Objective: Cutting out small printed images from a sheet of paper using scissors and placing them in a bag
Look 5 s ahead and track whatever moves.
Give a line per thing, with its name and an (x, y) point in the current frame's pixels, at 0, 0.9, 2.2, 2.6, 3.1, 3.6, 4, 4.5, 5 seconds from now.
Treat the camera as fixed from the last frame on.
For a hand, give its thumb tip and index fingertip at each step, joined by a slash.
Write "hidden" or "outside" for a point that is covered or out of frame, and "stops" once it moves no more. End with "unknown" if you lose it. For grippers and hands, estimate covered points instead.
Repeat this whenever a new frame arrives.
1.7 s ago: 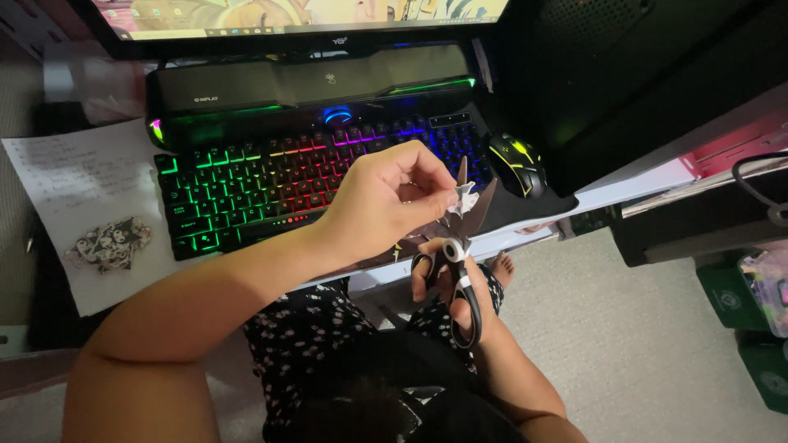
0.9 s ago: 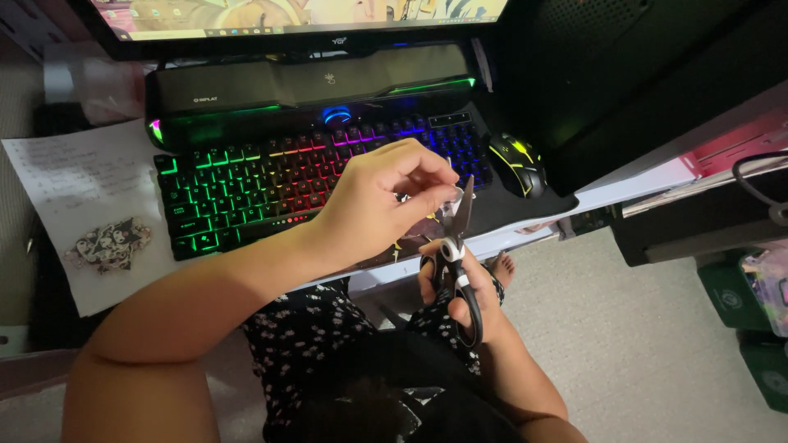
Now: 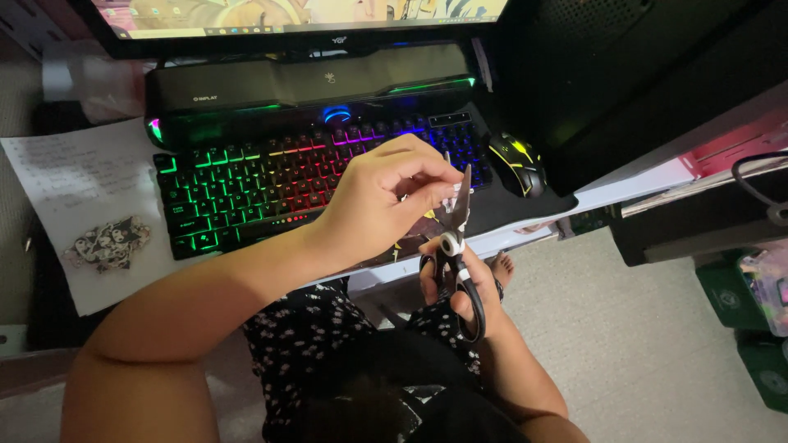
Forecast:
black and white scissors: (451, 245) (448, 243) (422, 238) (417, 230) (425, 232) (440, 223) (436, 232) (438, 234) (429, 245)
small printed paper cutout: (452, 194) (454, 194) (406, 129) (403, 124) (413, 138) (426, 152) (431, 178) (433, 176) (402, 191)
left hand: (453, 182)/(456, 176) (454, 188)/(443, 160) (400, 113)/(401, 95) (399, 107)/(397, 89) (409, 119)/(411, 103) (418, 138)/(417, 120) (428, 162)/(430, 141) (428, 160)/(431, 143) (392, 186)/(402, 167)
right hand: (455, 304)/(423, 250) (456, 302)/(419, 251) (412, 280)/(420, 239) (412, 272)/(432, 229) (409, 268)/(430, 230) (437, 261)/(416, 225) (439, 287)/(410, 231) (437, 290)/(415, 227) (442, 263)/(414, 261)

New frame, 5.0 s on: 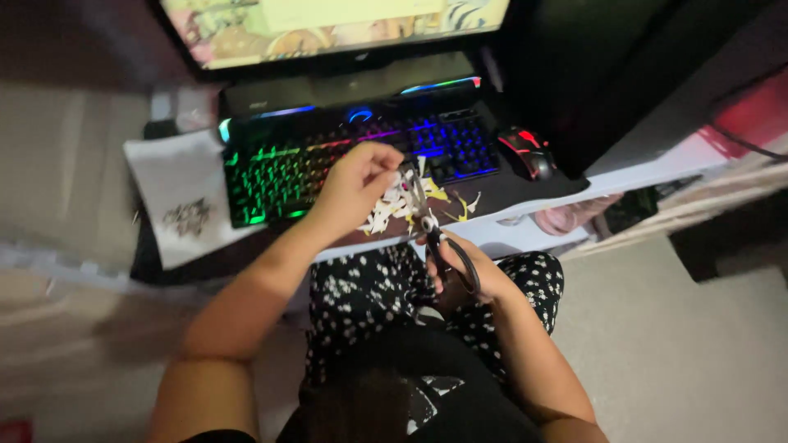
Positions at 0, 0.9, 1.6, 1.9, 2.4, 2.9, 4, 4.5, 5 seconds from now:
black and white scissors: (430, 228) (450, 257) (434, 252) (394, 300) (406, 260) (404, 284) stops
small printed paper cutout: (401, 180) (307, 235) (290, 230) (277, 234) (271, 243) (273, 250) hidden hidden hidden
clear plastic bag with pink and white contents: (191, 108) (191, 108) (191, 108) (191, 108) (191, 108) (191, 108) (191, 108) (194, 111) (300, 241)
left hand: (393, 176)/(399, 158) (291, 233)/(298, 227) (275, 221)/(283, 212) (262, 229)/(273, 221) (250, 238)/(265, 233) (253, 247)/(270, 239) (192, 178)/(180, 167) (205, 126)/(189, 114) (306, 257)/(277, 228)
right hand: (439, 241)/(421, 246) (452, 293)/(438, 280) (429, 276)/(417, 256) (410, 321)/(396, 306) (408, 277)/(419, 261) (408, 389)/(426, 376) (480, 288)/(477, 287) (496, 295)/(495, 293) (382, 279)/(369, 270)

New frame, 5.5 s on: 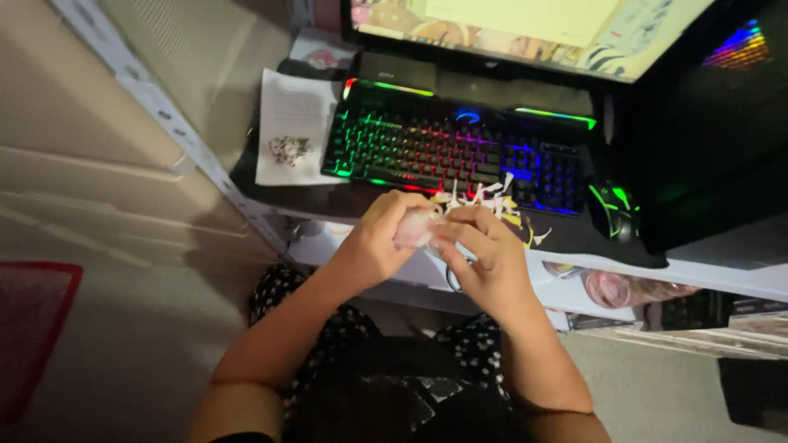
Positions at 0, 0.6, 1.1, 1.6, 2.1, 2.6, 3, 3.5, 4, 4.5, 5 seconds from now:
clear plastic bag with pink and white contents: (417, 226) (431, 311) (440, 317) (460, 285) (447, 305) (440, 296) (447, 270) (459, 278) (464, 282) (468, 286) (471, 273)
left hand: (422, 234)/(430, 206) (443, 331)/(428, 307) (438, 344)/(447, 304) (463, 304)/(460, 267) (445, 319)/(456, 275) (437, 312)/(457, 266) (455, 287)/(452, 254) (460, 297)/(470, 254) (461, 300)/(473, 255) (468, 309)/(481, 262) (468, 283)/(465, 232)
right hand: (436, 242)/(433, 231) (446, 322)/(451, 322) (453, 327)/(459, 329) (479, 294)/(473, 288) (450, 311)/(443, 309) (440, 292)/(443, 298) (468, 261)/(468, 267) (476, 276)/(473, 274) (477, 282)/(475, 281) (481, 280)/(482, 283) (499, 272)/(502, 273)

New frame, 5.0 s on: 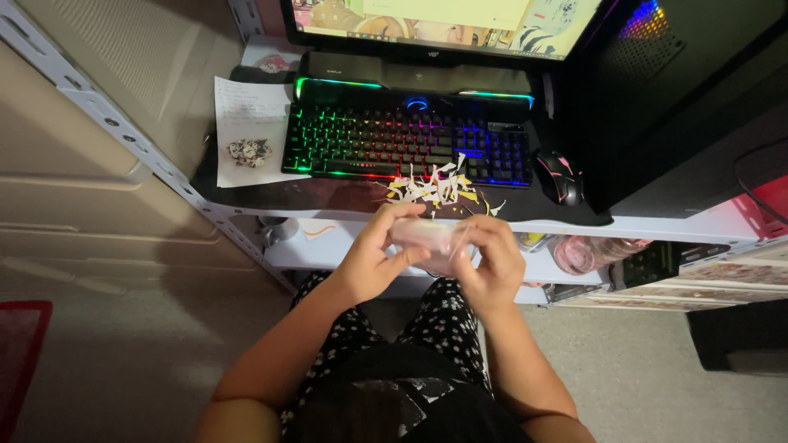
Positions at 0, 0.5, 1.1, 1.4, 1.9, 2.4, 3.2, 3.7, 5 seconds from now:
clear plastic bag with pink and white contents: (430, 241) (437, 242) (437, 251) (437, 246) (445, 240) (457, 234) (431, 228) (419, 227) (421, 235)
left hand: (429, 252)/(420, 205) (442, 287)/(429, 206) (430, 269)/(453, 212) (435, 285)/(435, 201) (436, 268)/(431, 198) (455, 259)/(446, 187) (423, 243)/(417, 184) (409, 235)/(403, 182) (403, 238)/(401, 208)
right hand: (456, 238)/(459, 239) (449, 249)/(454, 239) (428, 262)/(426, 262) (437, 272)/(439, 252) (440, 258)/(447, 252) (463, 248)/(460, 251) (449, 236)/(443, 235) (431, 237)/(430, 237) (449, 215)/(440, 224)

